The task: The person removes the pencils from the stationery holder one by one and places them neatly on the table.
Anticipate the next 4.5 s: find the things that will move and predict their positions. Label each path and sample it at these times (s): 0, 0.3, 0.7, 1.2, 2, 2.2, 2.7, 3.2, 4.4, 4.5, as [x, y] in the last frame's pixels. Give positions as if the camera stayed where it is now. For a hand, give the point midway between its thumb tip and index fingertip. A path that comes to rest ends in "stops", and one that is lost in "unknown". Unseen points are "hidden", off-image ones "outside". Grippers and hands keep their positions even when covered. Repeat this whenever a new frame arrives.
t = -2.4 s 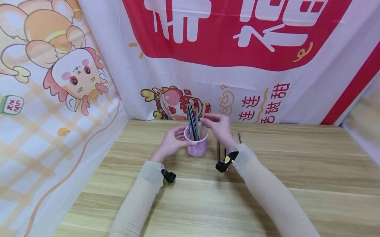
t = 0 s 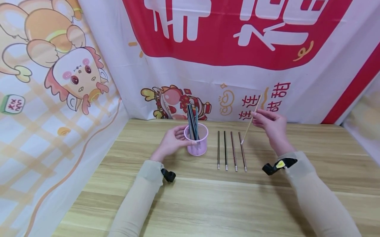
yellow pencil: [251, 120] [254, 125] [256, 135] [253, 150] [252, 153] [252, 153] [252, 153] [250, 148] stops
right hand: [250, 111] [251, 115] [252, 125] [248, 139] [247, 144] [247, 144] [246, 144] [248, 139] [226, 116] [223, 116]

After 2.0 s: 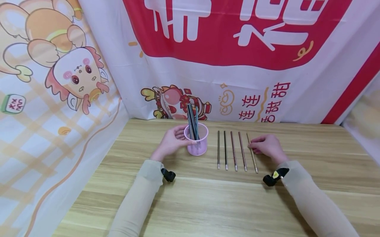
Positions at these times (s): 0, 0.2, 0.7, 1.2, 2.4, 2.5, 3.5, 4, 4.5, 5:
right hand: [247, 144] [247, 144] [246, 144] [248, 139] [226, 116] [223, 116] [197, 120] [196, 121] [193, 121] [196, 118]

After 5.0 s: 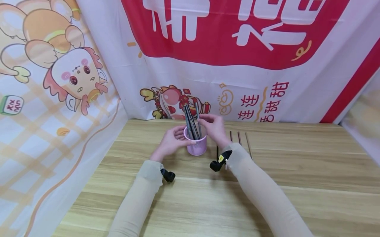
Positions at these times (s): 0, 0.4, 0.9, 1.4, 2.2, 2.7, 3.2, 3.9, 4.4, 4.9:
teal pencil: [198, 120] [201, 118] [204, 114] [213, 109] [232, 112] [243, 119] [254, 125] [262, 138] [262, 146] [264, 152]
right hand: [195, 118] [197, 115] [202, 107] [212, 100] [231, 103] [241, 110] [251, 115] [259, 128] [257, 136] [258, 142]

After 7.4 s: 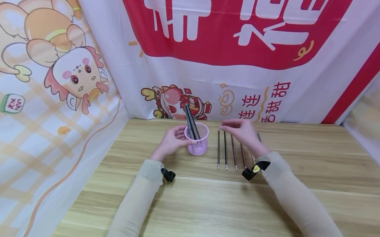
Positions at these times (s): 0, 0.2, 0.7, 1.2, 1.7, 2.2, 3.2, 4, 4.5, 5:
black patterned pencil: hidden hidden hidden hidden [193, 121] [193, 121] [196, 119] [208, 109] [223, 107] [244, 110]
right hand: [219, 125] [212, 123] [199, 121] [192, 121] [190, 121] [190, 121] [193, 117] [206, 102] [222, 99] [242, 103]

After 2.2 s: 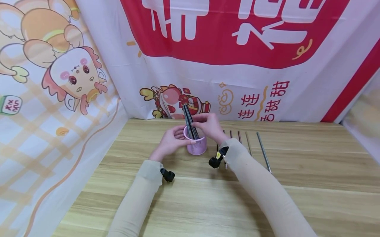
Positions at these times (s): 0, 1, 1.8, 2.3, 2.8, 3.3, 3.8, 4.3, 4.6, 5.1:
black patterned pencil: [192, 121] [195, 119] [206, 108] [222, 106] [243, 110] [259, 119] [271, 129] [279, 138] [280, 145] [277, 152]
right hand: [189, 121] [192, 117] [204, 102] [221, 98] [241, 102] [257, 112] [269, 118] [275, 128] [274, 135] [270, 142]

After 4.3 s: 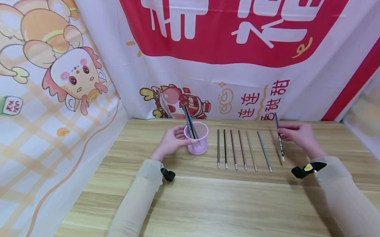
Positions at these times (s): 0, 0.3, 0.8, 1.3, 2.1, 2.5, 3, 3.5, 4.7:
black patterned pencil: [279, 137] [280, 144] [277, 150] stops
right hand: [275, 127] [274, 134] [270, 141] [269, 142] [270, 139] [270, 128] [250, 120] [227, 118] [191, 120]

